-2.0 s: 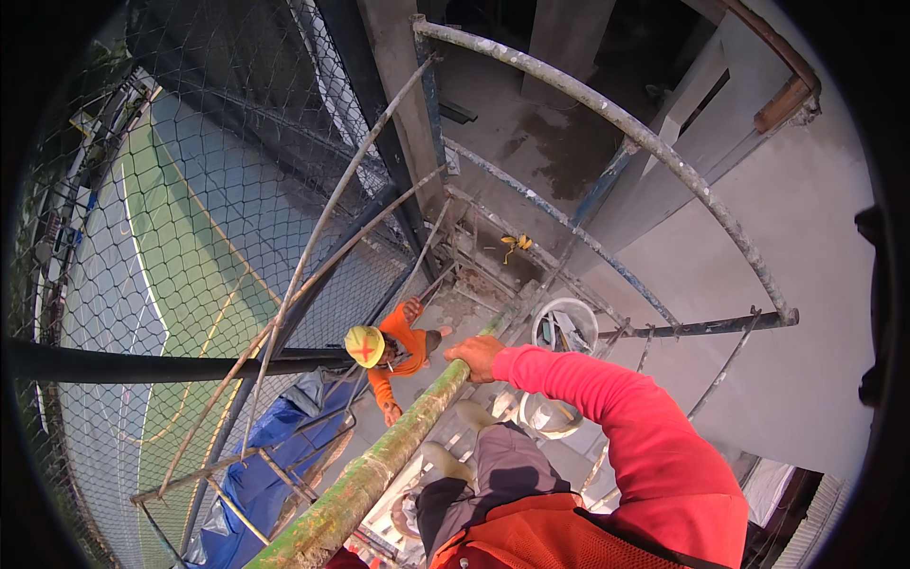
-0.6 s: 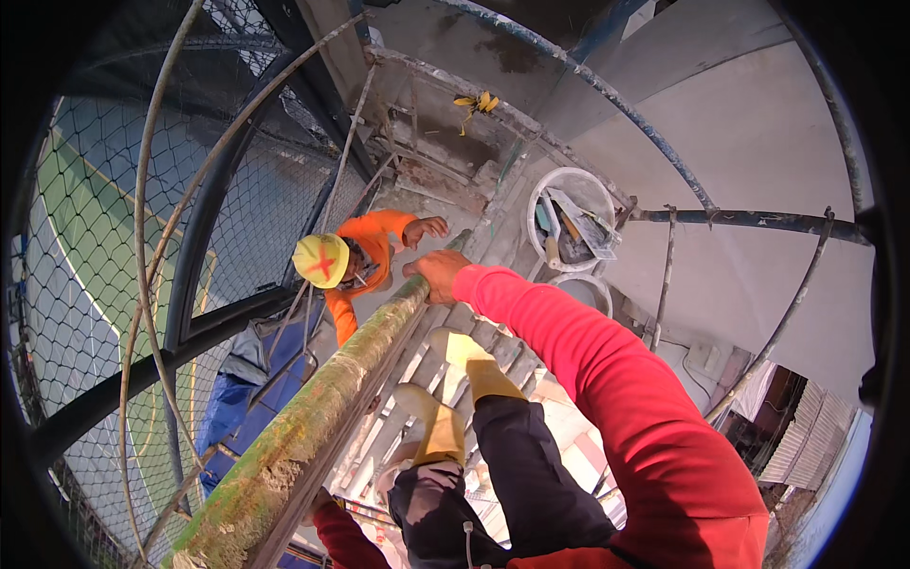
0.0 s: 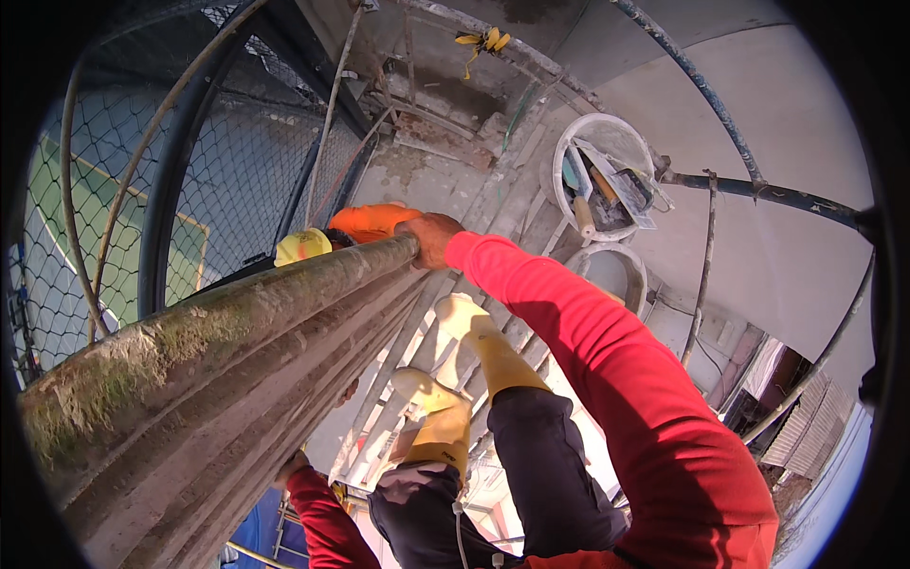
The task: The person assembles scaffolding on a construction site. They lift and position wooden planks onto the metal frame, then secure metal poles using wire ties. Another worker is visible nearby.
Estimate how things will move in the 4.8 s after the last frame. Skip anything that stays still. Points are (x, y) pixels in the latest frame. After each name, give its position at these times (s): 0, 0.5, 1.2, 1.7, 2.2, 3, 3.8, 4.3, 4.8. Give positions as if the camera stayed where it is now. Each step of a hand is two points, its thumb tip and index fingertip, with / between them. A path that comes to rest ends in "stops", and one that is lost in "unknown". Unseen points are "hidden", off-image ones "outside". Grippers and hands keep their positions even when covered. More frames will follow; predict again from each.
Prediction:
green-edged slatted metal scaffold plank: (249, 384) (250, 310) hidden hidden hidden hidden hidden hidden hidden
left hand: (253, 465)/(254, 443) (223, 433)/(229, 410) (287, 440)/(300, 437) (334, 531)/(340, 522) (345, 559)/(355, 556) (364, 564)/(372, 556) (351, 550)/(357, 551) (355, 542)/(363, 545) (373, 541)/(379, 536)
right hand: (413, 264)/(400, 242) (392, 254)/(381, 230) (481, 298)/(489, 278) (577, 406)/(584, 374) (577, 432)/(579, 379) (577, 427)/(577, 373) unknown

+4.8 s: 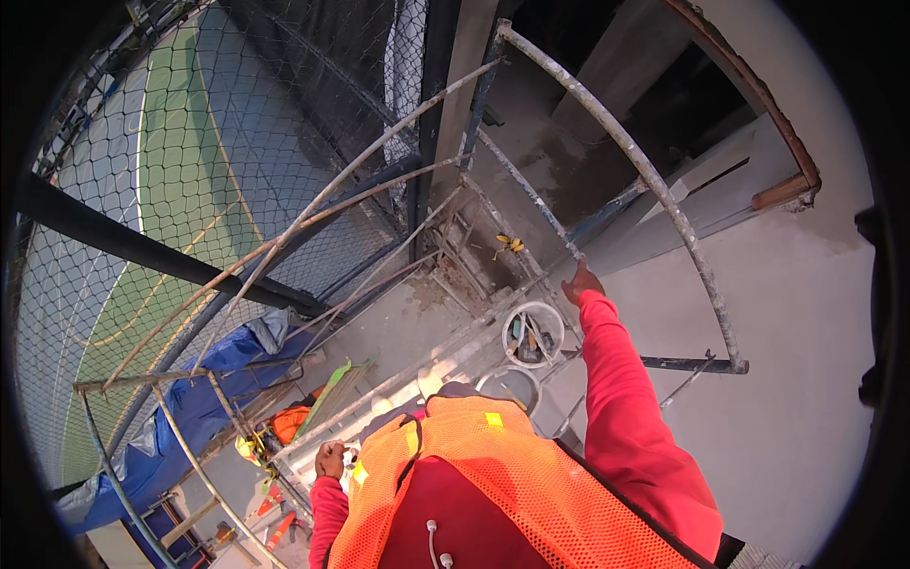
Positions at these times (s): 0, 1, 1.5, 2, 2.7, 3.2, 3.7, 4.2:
left hand: (338, 440)/(340, 444) (360, 454)/(362, 456) (369, 466)/(370, 469) (366, 463)/(367, 465) (345, 451)/(347, 453) (327, 427)/(326, 434) stops
right hand: (562, 286)/(582, 260) (530, 303)/(536, 283) (515, 339)/(518, 320) (500, 369)/(505, 349) (490, 385)/(498, 368) (495, 400)/(503, 384) (492, 405)/(500, 389) (486, 411)/(496, 397)

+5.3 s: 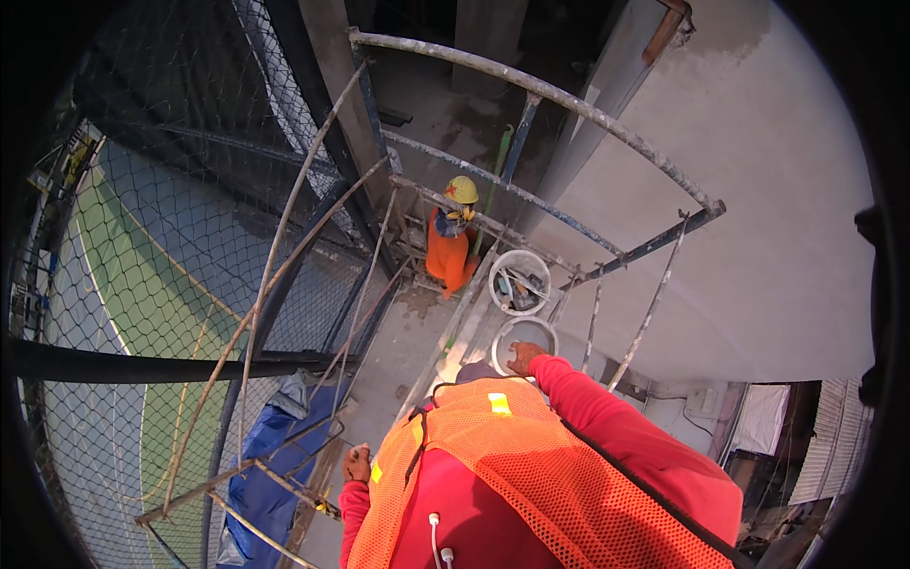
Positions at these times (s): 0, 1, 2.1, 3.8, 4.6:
right hand: (507, 363)/(510, 347) (506, 365)/(511, 350) (499, 365)/(504, 350) (494, 364)/(499, 348) (605, 195)/(607, 204)

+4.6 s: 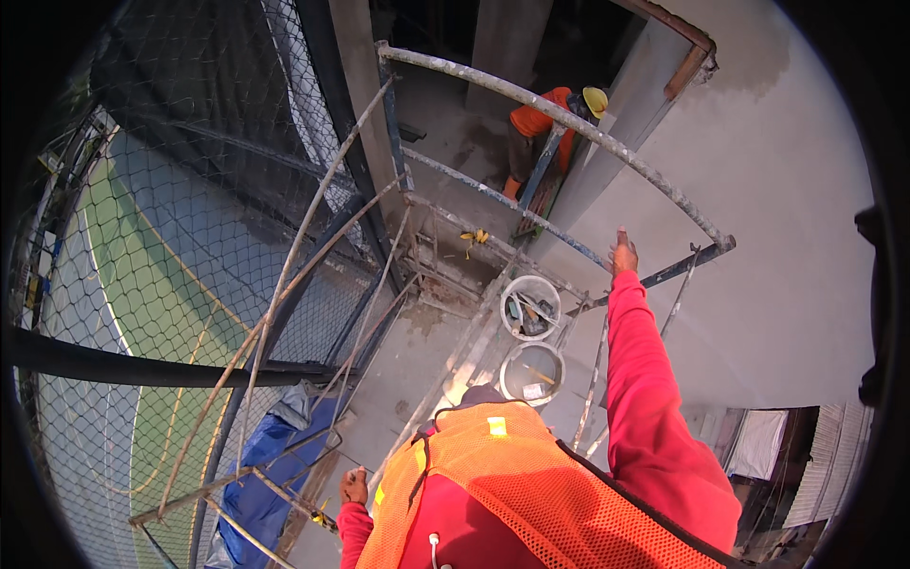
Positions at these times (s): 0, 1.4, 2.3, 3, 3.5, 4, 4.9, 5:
left hand: (363, 469)/(363, 476) (364, 452)/(367, 457) (368, 461)/(368, 466) (366, 464)/(367, 470) (366, 463)/(367, 468) (364, 456)/(364, 461) (433, 376)/(423, 373) (461, 361)/(449, 354)
right hand: (622, 228)/(622, 236) (498, 383)/(503, 367) (495, 389)/(499, 373) (498, 394)/(502, 380) (499, 402)/(505, 388) (558, 436)/(567, 425) (580, 409)/(596, 397) (576, 410)/(593, 397)

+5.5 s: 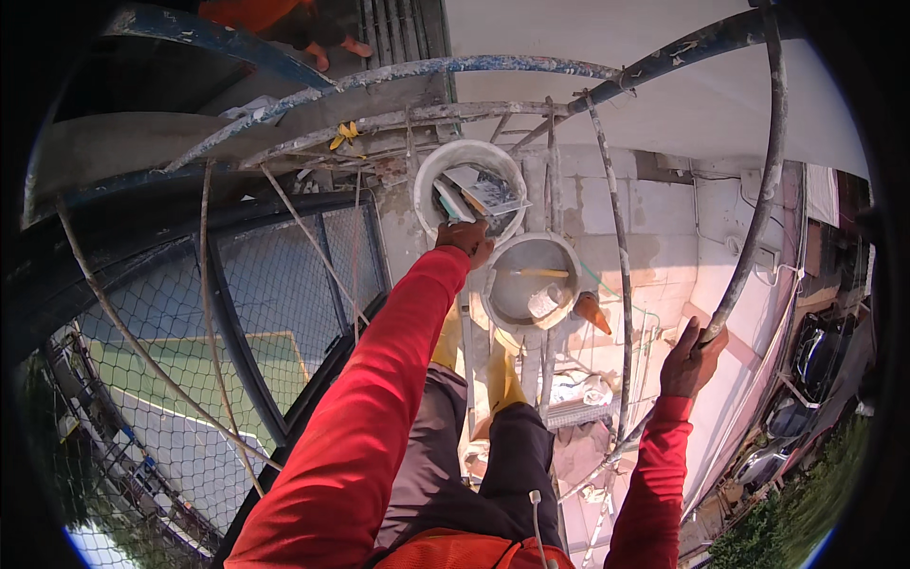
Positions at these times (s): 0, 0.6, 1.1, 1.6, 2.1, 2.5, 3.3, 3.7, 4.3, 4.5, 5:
white bucket of hand tools: (469, 192) (398, 197) (329, 171) (317, 149) (303, 130) outside stops
white bucket of water with brush: (532, 283) (532, 283) (532, 283) (532, 283) (532, 283) (532, 275) (418, 188) (340, 153) (302, 153) (298, 148) (297, 136)
left hand: (492, 247)/(481, 231) (392, 205)/(379, 203) (317, 166)/(314, 168) (283, 140)/(282, 141) (281, 144)/(277, 142) (339, 229)/(323, 212) (369, 399)/(360, 386) (385, 362)/(383, 355) (355, 200)/(368, 202) (359, 181)/(360, 174) (358, 161)/(353, 154)
right hand: (697, 316)/(711, 318) (690, 322)/(715, 326) (694, 326)/(720, 331) (681, 330)/(728, 328) (503, 358)/(513, 357) (530, 317)/(540, 318) (428, 203)/(445, 206) (361, 153)/(372, 151) (313, 124)/(327, 124) (308, 126)/(319, 124) (304, 148)/(305, 134)

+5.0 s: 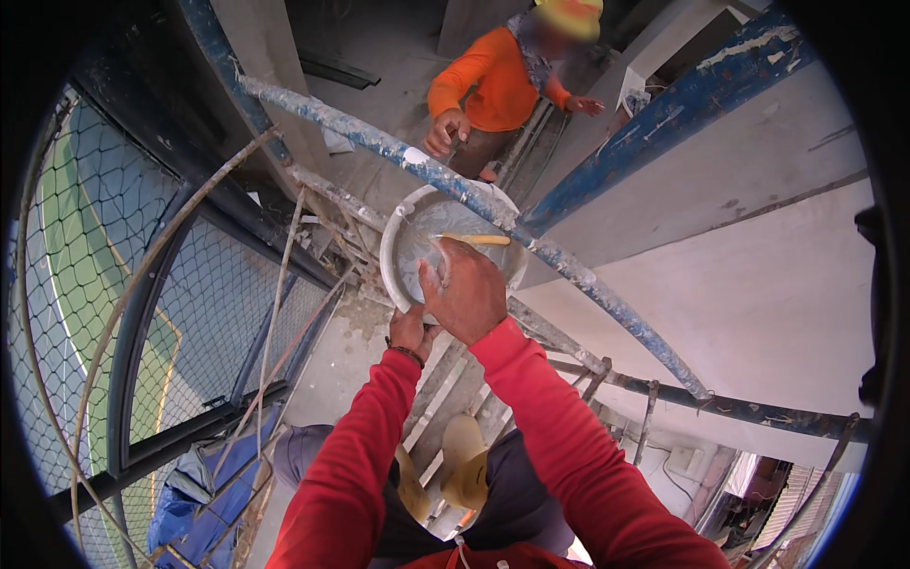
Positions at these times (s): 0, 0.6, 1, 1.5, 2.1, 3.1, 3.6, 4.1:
white bucket of water with brush: (452, 252) (449, 246) (454, 247) (486, 215) (662, 54) stops
orange bucket with white rags: hidden hidden hidden outside outside outside (290, 567) (327, 403)
left hand: (421, 302)/(418, 288) (423, 291)/(418, 277) (433, 312)/(424, 297) (428, 397)/(413, 373) outside outside outside (325, 455)/(317, 452)
right hand: (425, 264)/(437, 243) (424, 270)/(430, 241) (425, 278)/(425, 246) (468, 267)/(460, 229) (456, 484)/(437, 462) outside/(510, 556) unknown

